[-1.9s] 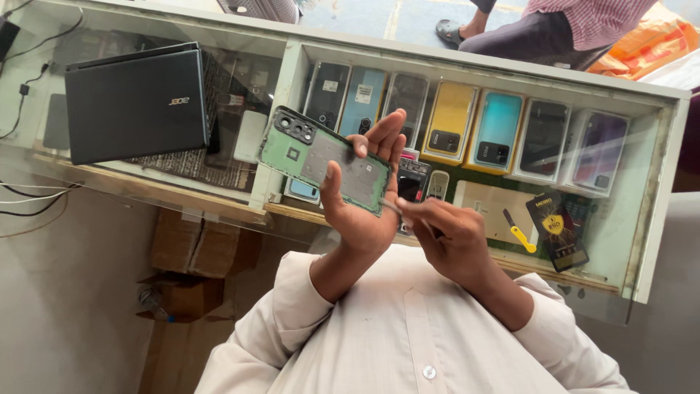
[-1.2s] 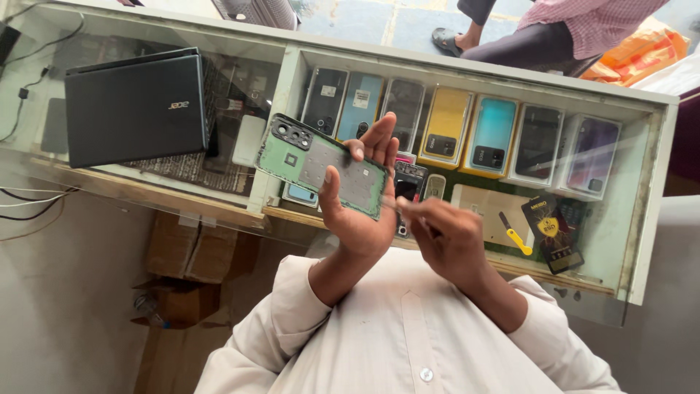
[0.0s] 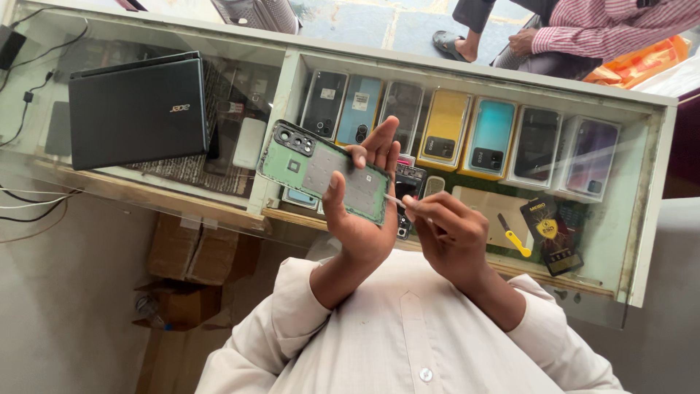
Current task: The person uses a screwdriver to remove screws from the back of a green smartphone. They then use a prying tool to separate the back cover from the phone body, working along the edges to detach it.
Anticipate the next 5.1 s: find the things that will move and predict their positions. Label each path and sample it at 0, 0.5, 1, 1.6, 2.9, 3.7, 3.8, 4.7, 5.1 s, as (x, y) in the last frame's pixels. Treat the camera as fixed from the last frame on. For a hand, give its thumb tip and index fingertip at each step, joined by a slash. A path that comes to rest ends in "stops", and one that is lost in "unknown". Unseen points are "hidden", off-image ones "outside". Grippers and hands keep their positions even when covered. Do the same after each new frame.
left hand: (337, 173)/(363, 167) (338, 176)/(358, 169) (341, 176)/(359, 168) (343, 181)/(360, 171) (342, 177)/(359, 170) (344, 173)/(364, 168) (345, 173)/(365, 169) (344, 167)/(363, 169) (350, 167)/(367, 171)
right hand: (414, 210)/(406, 198) (412, 209)/(403, 200) (408, 209)/(401, 202) (412, 211)/(404, 200) (407, 205)/(401, 195) (419, 202)/(416, 186) (419, 202)/(416, 187) (410, 205)/(402, 194) (408, 209)/(405, 198)

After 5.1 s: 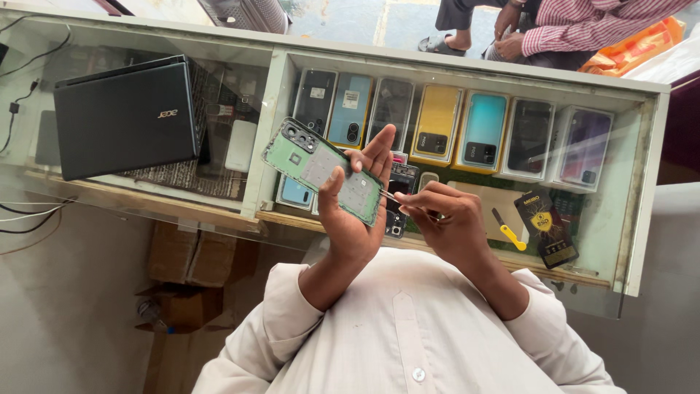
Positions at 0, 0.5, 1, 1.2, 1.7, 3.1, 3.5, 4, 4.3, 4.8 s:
green phone back cover: (323, 172) (331, 166) (335, 163) (338, 164) (346, 166) (355, 158) (354, 156) (345, 155) (344, 159) (347, 162)
thin silver metal prying tool: (411, 206) (417, 204) (421, 205) (424, 201) (429, 206) (436, 200) (432, 204) (423, 205) (424, 209) (428, 205)
left hand: (339, 169)/(358, 171) (349, 165)/(367, 169) (348, 160)/(372, 168) (348, 160)/(372, 167) (371, 171)/(386, 170) (382, 171)/(389, 136) (381, 168)/(389, 135) (374, 168)/(382, 133) (372, 170)/(380, 136) (373, 172)/(381, 140)
right hand: (401, 207)/(397, 196) (413, 203)/(407, 192) (411, 208)/(408, 193) (423, 202)/(412, 188) (419, 206)/(422, 199) (427, 196)/(426, 187) (421, 200)/(430, 192) (418, 201)/(416, 194) (412, 207)/(417, 197) (416, 202)/(420, 192)

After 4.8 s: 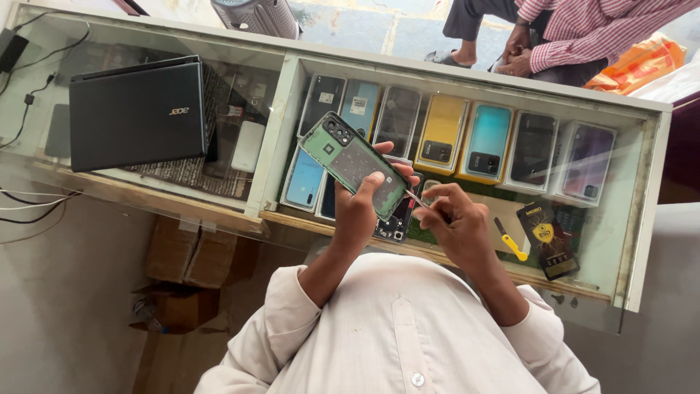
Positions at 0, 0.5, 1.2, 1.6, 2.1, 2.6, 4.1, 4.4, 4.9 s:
green phone back cover: (353, 165) (358, 162) (370, 168) (366, 174) (362, 182) (364, 183) (439, 187) (437, 190) (408, 177)
thin silver metal prying tool: (431, 211) (431, 208) (441, 212) (439, 213) (420, 232) (408, 241) (491, 252) (475, 263) (449, 241)
left hand: (379, 176)/(388, 145) (383, 174)/(392, 143) (392, 180)/(403, 150) (387, 189)/(400, 159) (373, 202)/(396, 177) (366, 202)/(392, 190) (450, 231)/(458, 221) (447, 243)/(450, 230) (416, 226)/(419, 209)
right hand: (419, 208)/(424, 198) (425, 206)/(422, 197) (436, 206)/(432, 196) (432, 211)/(431, 200) (416, 232)/(413, 223) (400, 241)/(401, 233) (480, 249)/(480, 245) (461, 254)/(461, 263) (444, 244)/(448, 239)

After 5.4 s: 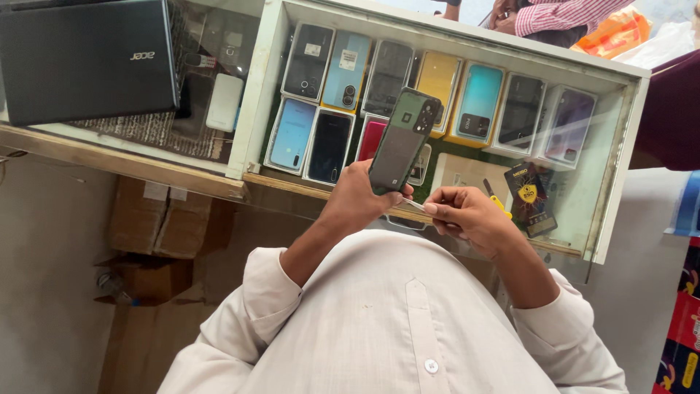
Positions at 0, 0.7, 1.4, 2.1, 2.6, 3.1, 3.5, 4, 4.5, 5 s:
green phone back cover: (404, 142) (395, 139) (391, 141) (388, 145) (394, 147) (396, 151) (398, 147) (399, 140) (394, 132) (395, 138)
thin silver metal prying tool: (432, 214) (437, 198) (438, 198) (433, 197) (436, 197) (437, 200) (437, 204) (438, 200) (432, 197) (431, 199)
left hand: (401, 197)/(402, 182) (400, 192)/(403, 178) (402, 186)/(402, 169) (389, 190)/(395, 168) (393, 190)/(404, 170) (395, 192)/(404, 173) (398, 195)/(408, 175) (405, 187)/(401, 180) (402, 181)/(401, 170) (397, 177)/(402, 166)
right hand: (424, 209)/(425, 212) (431, 198)/(433, 194) (432, 200)/(436, 197) (430, 199)/(436, 196) (432, 201)/(441, 198) (435, 203)/(441, 198) (432, 206)/(433, 206) (430, 203)/(431, 196) (425, 200)/(427, 191) (426, 203)/(429, 189)

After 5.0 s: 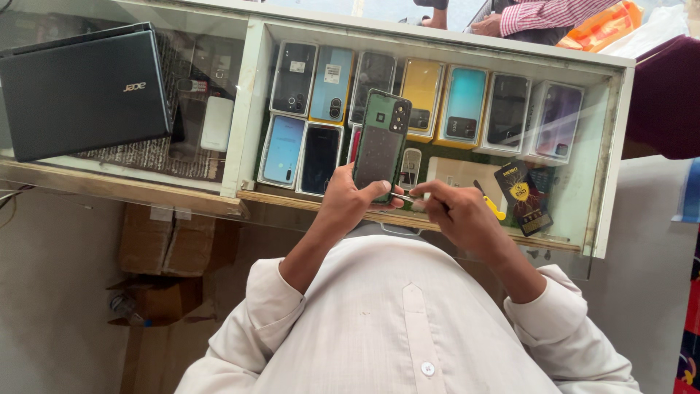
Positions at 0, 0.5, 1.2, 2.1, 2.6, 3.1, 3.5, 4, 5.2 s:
green phone back cover: (381, 146) (378, 149) (382, 154) (378, 150) (372, 142) (367, 152) (406, 174) (425, 178) (420, 178)
thin silver metal prying tool: (421, 204) (422, 203) (424, 200) (423, 201) (430, 196) (502, 184) (474, 206) (479, 226) (443, 240)
left hand: (386, 185)/(391, 173) (380, 189)/(389, 174) (383, 190)/(388, 178) (389, 188)/(390, 180) (382, 181)/(391, 171) (370, 179)/(389, 164) (412, 191)/(418, 195) (427, 200)/(424, 201) (429, 197)/(421, 201)
right hand: (417, 208)/(418, 194) (415, 206)/(421, 198) (418, 201)/(422, 196) (420, 201)/(423, 198) (427, 192)/(425, 186) (487, 183)/(479, 171) (456, 201)/(454, 191) (459, 214)/(463, 213) (434, 222)/(439, 227)

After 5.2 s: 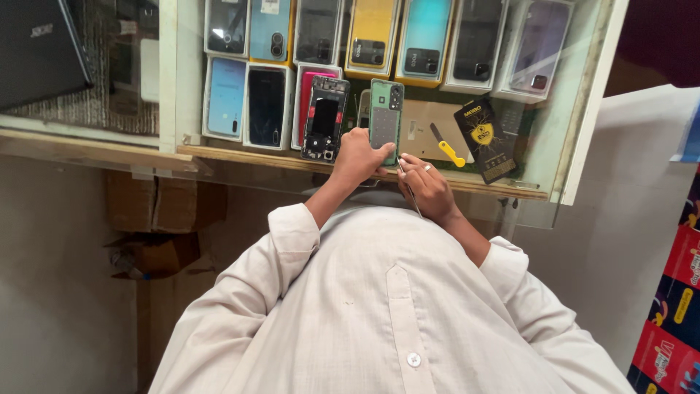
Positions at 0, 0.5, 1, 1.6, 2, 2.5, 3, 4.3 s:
thin silver metal prying tool: (409, 189) (410, 186) (413, 187) (412, 187) (414, 183) (410, 188) (412, 186) (473, 177)
right hand: (400, 171)/(405, 176) (398, 167)/(403, 172) (401, 166)/(405, 170) (400, 167)/(405, 171) (402, 167)/(407, 170) (401, 166)/(405, 169) (402, 168)/(407, 171) (460, 162)/(446, 166)

